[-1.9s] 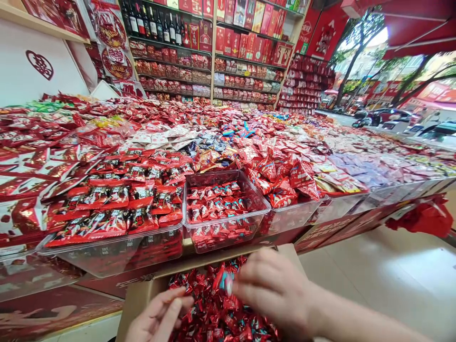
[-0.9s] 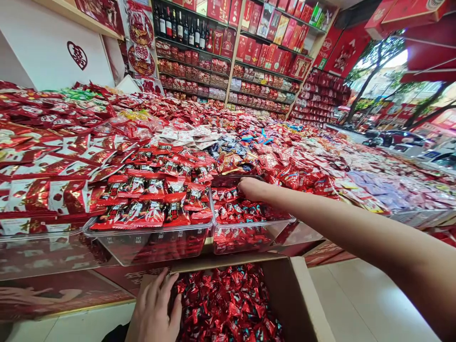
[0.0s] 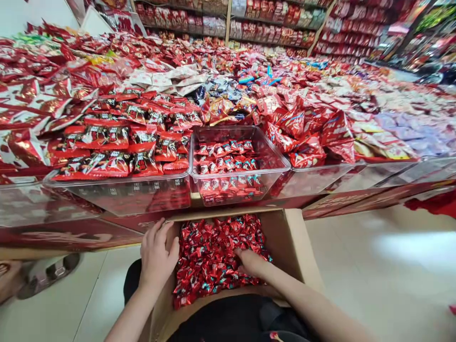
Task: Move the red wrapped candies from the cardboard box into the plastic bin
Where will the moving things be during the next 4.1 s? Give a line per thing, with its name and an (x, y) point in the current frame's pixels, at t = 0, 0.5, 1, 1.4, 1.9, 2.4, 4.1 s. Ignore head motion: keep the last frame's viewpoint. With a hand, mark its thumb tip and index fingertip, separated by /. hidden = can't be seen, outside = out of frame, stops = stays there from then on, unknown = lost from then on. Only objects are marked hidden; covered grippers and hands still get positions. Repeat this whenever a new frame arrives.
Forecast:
red wrapped candy: hidden hidden hidden (199, 251) (213, 254) (217, 245) hidden
left hand: (176, 236)/(173, 223) (176, 237)/(173, 223) (176, 237)/(173, 222) (194, 248)/(192, 239) (216, 247)/(213, 238) (217, 240)/(222, 243) (169, 238)/(172, 233)
right hand: (242, 269)/(236, 256) (216, 289)/(204, 269) (199, 256)/(198, 255) (209, 254)/(201, 250) (210, 266)/(217, 260) (221, 255)/(226, 254) (204, 172)/(204, 169)

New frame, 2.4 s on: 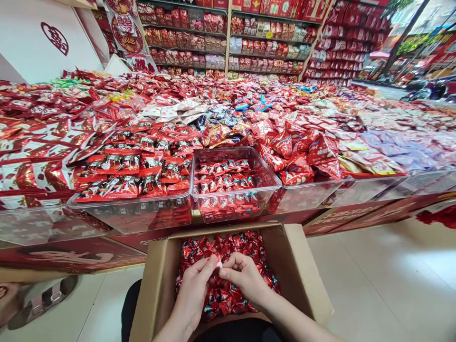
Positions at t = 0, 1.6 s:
left hand: (217, 258)/(222, 260) (171, 256)/(175, 251)
right hand: (221, 273)/(227, 273) (206, 190)/(206, 188)

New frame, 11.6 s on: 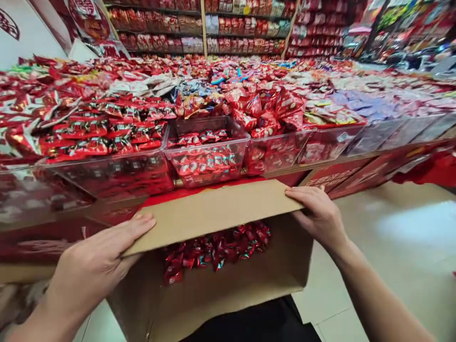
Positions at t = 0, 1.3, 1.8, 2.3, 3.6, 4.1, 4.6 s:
open cardboard box: (214, 252) (201, 208) stops
red wrapped candy: hidden hidden hidden (202, 153) (202, 123) hidden hidden

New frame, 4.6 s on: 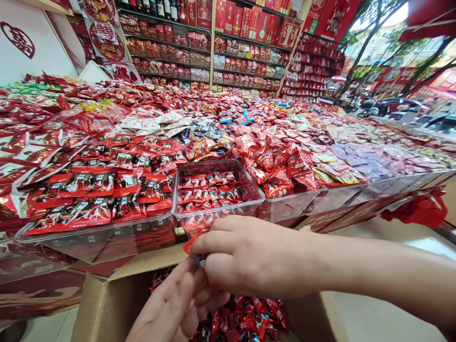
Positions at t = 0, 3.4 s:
left hand: (193, 270)/(211, 249) (134, 295)/(137, 280)
right hand: (219, 280)/(220, 277) (227, 171)/(223, 178)

